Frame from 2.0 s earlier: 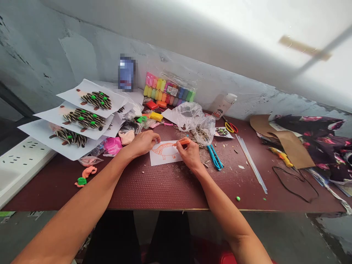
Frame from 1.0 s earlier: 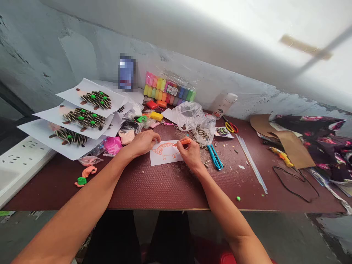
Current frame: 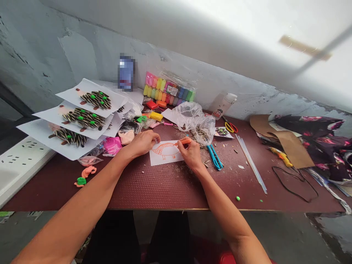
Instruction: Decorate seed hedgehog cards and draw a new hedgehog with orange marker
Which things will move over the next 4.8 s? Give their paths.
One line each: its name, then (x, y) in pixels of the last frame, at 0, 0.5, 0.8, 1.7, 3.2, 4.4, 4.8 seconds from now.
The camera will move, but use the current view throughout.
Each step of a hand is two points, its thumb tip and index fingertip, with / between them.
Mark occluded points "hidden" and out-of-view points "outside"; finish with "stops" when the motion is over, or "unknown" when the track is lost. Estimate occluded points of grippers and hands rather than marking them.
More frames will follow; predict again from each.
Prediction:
orange marker: (183, 142) (184, 142) (185, 142) (184, 142) (183, 143) (172, 145) (172, 145)
right hand: (178, 141)/(177, 146) (178, 141)/(177, 147) (181, 140)/(179, 146) (179, 141)/(178, 147) (178, 142)/(177, 148) (169, 145)/(167, 149) (169, 145)/(167, 149)

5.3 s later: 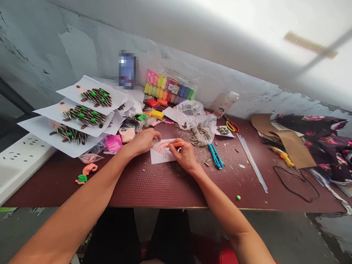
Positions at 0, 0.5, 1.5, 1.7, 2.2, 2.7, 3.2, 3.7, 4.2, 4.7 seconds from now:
orange marker: (173, 144) (174, 144) (176, 145) (176, 145) (179, 143) stops
right hand: (169, 144)/(167, 148) (170, 144)/(168, 149) (172, 143)/(171, 149) (171, 144)/(170, 149) (175, 142)/(173, 148) stops

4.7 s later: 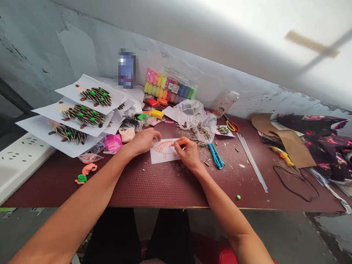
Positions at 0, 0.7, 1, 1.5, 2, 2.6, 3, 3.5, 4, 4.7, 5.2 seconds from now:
right hand: (175, 142)/(174, 148) (179, 141)/(179, 147) (178, 141)/(178, 147) (178, 141)/(178, 147) (177, 142)/(178, 148) (179, 140)/(179, 147) (179, 141)/(179, 147) stops

